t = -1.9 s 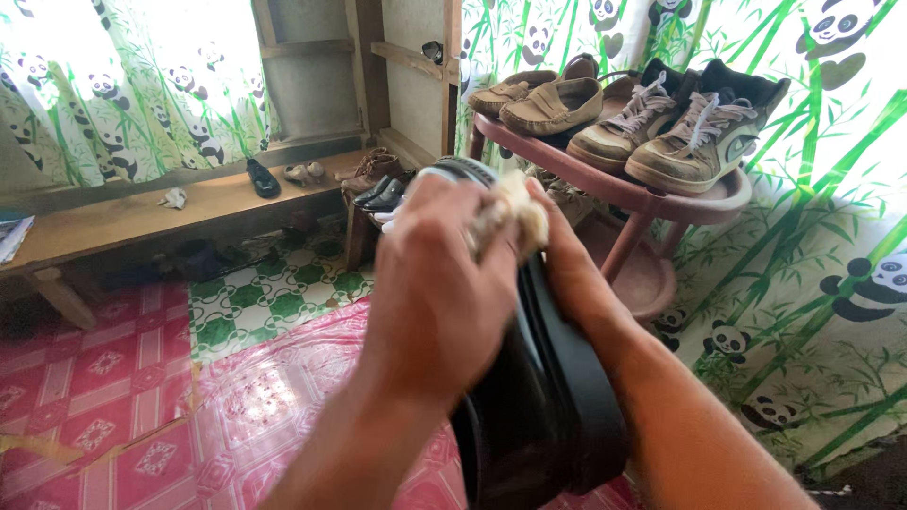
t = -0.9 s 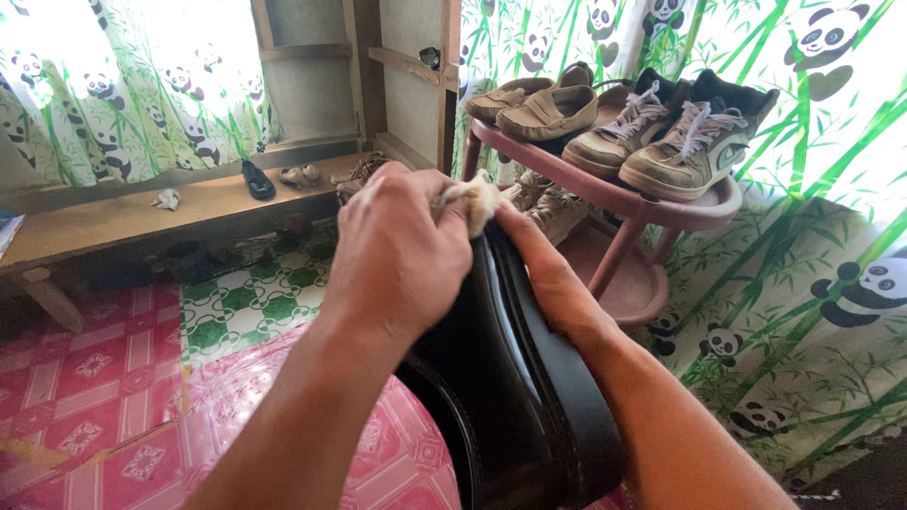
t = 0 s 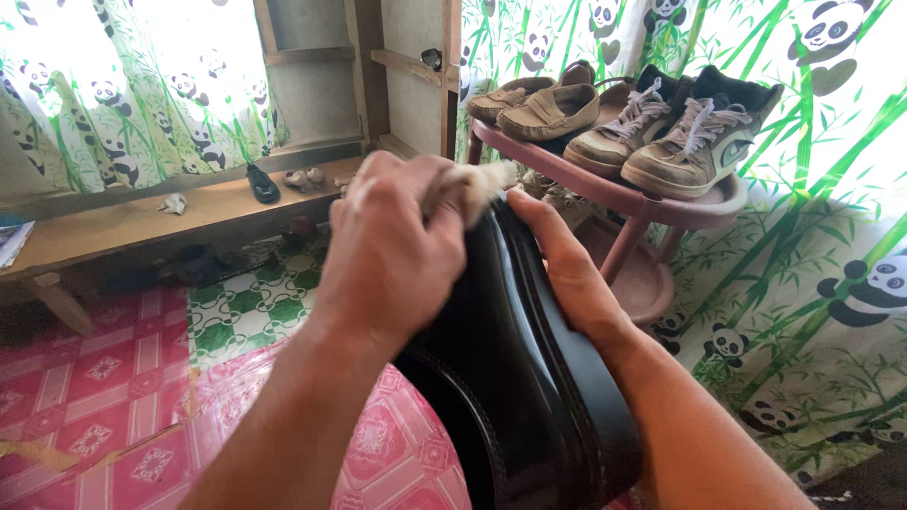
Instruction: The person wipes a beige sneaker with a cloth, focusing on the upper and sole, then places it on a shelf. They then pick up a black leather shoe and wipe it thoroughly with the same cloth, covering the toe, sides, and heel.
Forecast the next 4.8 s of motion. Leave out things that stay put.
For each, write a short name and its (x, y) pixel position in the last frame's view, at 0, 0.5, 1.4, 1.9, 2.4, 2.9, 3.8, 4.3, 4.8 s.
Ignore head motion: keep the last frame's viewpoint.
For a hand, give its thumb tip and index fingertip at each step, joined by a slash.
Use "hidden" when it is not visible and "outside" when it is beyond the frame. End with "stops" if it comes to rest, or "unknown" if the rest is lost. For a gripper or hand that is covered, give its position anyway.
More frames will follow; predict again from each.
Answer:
black leather shoe: (507, 340) (526, 339) (515, 341) (496, 333) (525, 320) (535, 320) (544, 316) (546, 312) (529, 327)
crumpled beige cloth: (478, 187) (519, 232) (507, 226) (425, 166) (522, 238) (542, 224) (558, 199) (517, 264) (533, 230)
left hand: (460, 193)/(463, 180) (505, 239)/(507, 218) (492, 233)/(491, 221) (416, 172)/(414, 173) (487, 238)/(508, 251) (505, 231)/(518, 230) (540, 199)/(532, 191) (516, 264)/(513, 242) (536, 225)/(519, 217)
right hand: (519, 197)/(473, 230) (552, 194)/(511, 210) (534, 210)/(486, 231) (526, 210)/(484, 227) (558, 185)/(483, 217) (568, 186)/(514, 211) (573, 185)/(530, 192) (561, 191)/(498, 217) (537, 194)/(486, 222)

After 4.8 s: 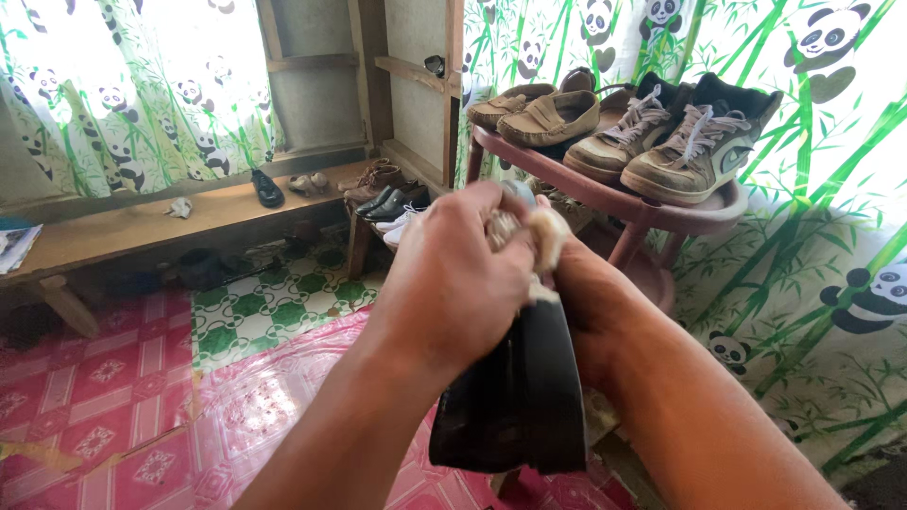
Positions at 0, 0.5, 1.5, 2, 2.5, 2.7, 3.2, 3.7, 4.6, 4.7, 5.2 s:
black leather shoe: (527, 333) (545, 278) (536, 349) (543, 350) (540, 292) (514, 207) (532, 209) (540, 150) (548, 168) (547, 153) (553, 158)
crumpled beige cloth: (531, 237) (589, 372) (540, 297) (554, 271) (522, 249) (543, 295) (529, 207) (553, 213) (589, 317) (588, 286) (604, 345)
left hand: (534, 231)/(518, 223) (579, 373)/(576, 386) (596, 325)/(550, 280) (561, 323)/(575, 308) (544, 272)/(549, 233) (570, 312)/(553, 274) (563, 223)/(545, 212) (578, 241)/(569, 210) (615, 335)/(607, 316) (619, 307)/(612, 286) (616, 381)/(618, 339)
right hand: (537, 200)/(485, 228) (562, 214)/(515, 251) (525, 198)/(491, 255) (489, 217)/(491, 228) (563, 135)/(479, 201) (586, 76)/(509, 145) (589, 81)/(476, 170) (620, 66)/(526, 137) outside/(559, 83) outside/(554, 70) outside/(563, 32)

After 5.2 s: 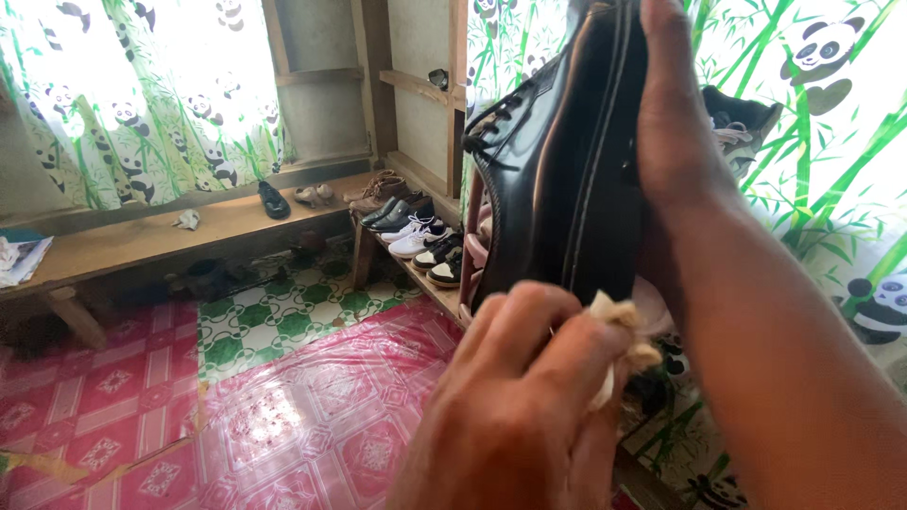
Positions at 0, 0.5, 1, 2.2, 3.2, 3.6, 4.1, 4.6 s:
black leather shoe: (567, 170) (548, 150) (587, 250) (587, 227) (560, 288) (556, 279) (534, 307) (527, 308)
crumpled beige cloth: (614, 340) (616, 261) (589, 118) (604, 136) (553, 195) (563, 217) (546, 130) (540, 123)
left hand: (625, 374)/(627, 335) (635, 300)/(617, 278) (605, 126)/(595, 115) (627, 159)/(625, 132) (577, 189)/(563, 181) (581, 227)/(573, 213) (562, 129)/(547, 128) (556, 119)/(534, 115)
right hand: (664, 2)/(578, 55) outside/(565, 37) (632, 31)/(530, 116) (638, 49)/(550, 108) (594, 134)/(502, 180) (599, 129)/(502, 164) (573, 145)/(498, 174) (579, 140)/(502, 162)

